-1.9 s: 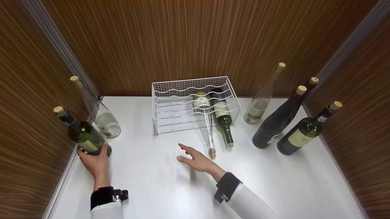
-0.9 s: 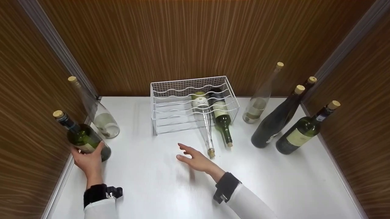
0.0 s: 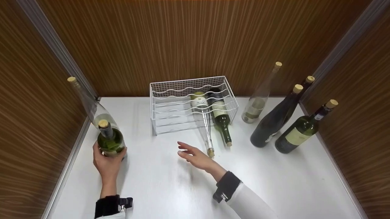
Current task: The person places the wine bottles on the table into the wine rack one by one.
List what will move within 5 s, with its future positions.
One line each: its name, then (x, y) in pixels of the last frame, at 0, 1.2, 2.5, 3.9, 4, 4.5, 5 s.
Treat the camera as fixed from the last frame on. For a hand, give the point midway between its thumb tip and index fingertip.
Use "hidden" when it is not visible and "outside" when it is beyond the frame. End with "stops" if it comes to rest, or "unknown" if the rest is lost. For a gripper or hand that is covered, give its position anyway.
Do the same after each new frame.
green wine bottle with cream label: (110, 140) (148, 147) (163, 156) (190, 150) (191, 149) (195, 144) (195, 139)
left hand: (118, 141) (146, 146) (161, 152) (181, 150) stops
right hand: (181, 146) (190, 131) (186, 163) (209, 166) (210, 164) (212, 163) (207, 158)

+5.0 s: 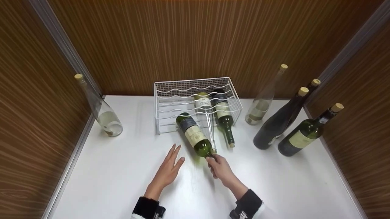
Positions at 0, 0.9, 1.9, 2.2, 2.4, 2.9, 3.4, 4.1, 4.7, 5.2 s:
green wine bottle with cream label: (198, 139) (194, 131) (191, 124) (189, 123) (188, 122) (188, 120) stops
right hand: (210, 158) (202, 149) (197, 141) (194, 140) (193, 137) (193, 137) (193, 134) (194, 134) (198, 132) (200, 131)

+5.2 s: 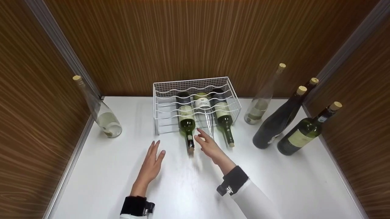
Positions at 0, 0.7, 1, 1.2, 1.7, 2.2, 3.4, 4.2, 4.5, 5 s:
clear wine bottle with white and olive label: (101, 112) (101, 112) (101, 112) (101, 112) (101, 112) (100, 111) (116, 114) (136, 124) (139, 127) (144, 134)
left hand: (165, 144) (130, 135) (117, 132) (109, 128) (102, 115) (103, 107) (122, 111) (143, 121) (148, 126) (154, 133)
right hand: (199, 131) (192, 134) (189, 135) (187, 136) (185, 136) (181, 137) (179, 138) (184, 129) (183, 128) (179, 132)

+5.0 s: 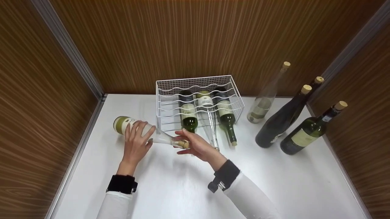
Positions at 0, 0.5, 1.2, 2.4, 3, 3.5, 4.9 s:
clear wine bottle with white and olive label: (147, 132) (152, 135) (154, 136) (176, 138) (184, 139) (184, 137) (176, 132)
left hand: (156, 131) (164, 136) (167, 139) (150, 133) (153, 136) (154, 137) unknown
right hand: (182, 130) (177, 145) (180, 150) (207, 155) (212, 155) (205, 157) (185, 153)

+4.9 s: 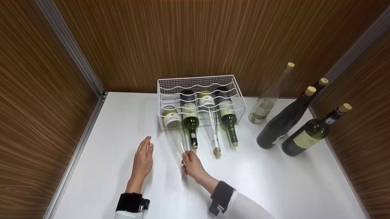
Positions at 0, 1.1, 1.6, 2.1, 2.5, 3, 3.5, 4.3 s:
clear wine bottle with white and olive label: (177, 131) (173, 129) (172, 122) (171, 120) stops
right hand: (186, 153) (180, 153) (177, 153) (177, 150) (176, 148) (176, 147) (178, 149) (181, 145)

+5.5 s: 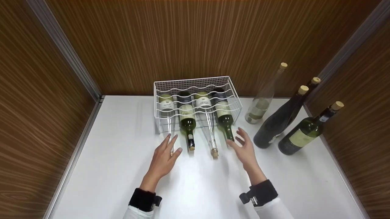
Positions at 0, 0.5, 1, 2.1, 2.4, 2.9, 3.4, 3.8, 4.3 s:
tall dark green tapered wine bottle: (277, 122) (277, 122) (277, 122) (277, 121) (276, 121) (267, 121) (252, 122) (238, 129) (230, 137)
left hand: (182, 140) (192, 141) (202, 142) (210, 145) (213, 143) (207, 140) (196, 132) (190, 127) (188, 123)
right hand: (236, 133) (262, 136) (276, 135) (277, 123) (277, 123) (267, 123) (254, 126) (245, 131) (236, 136)

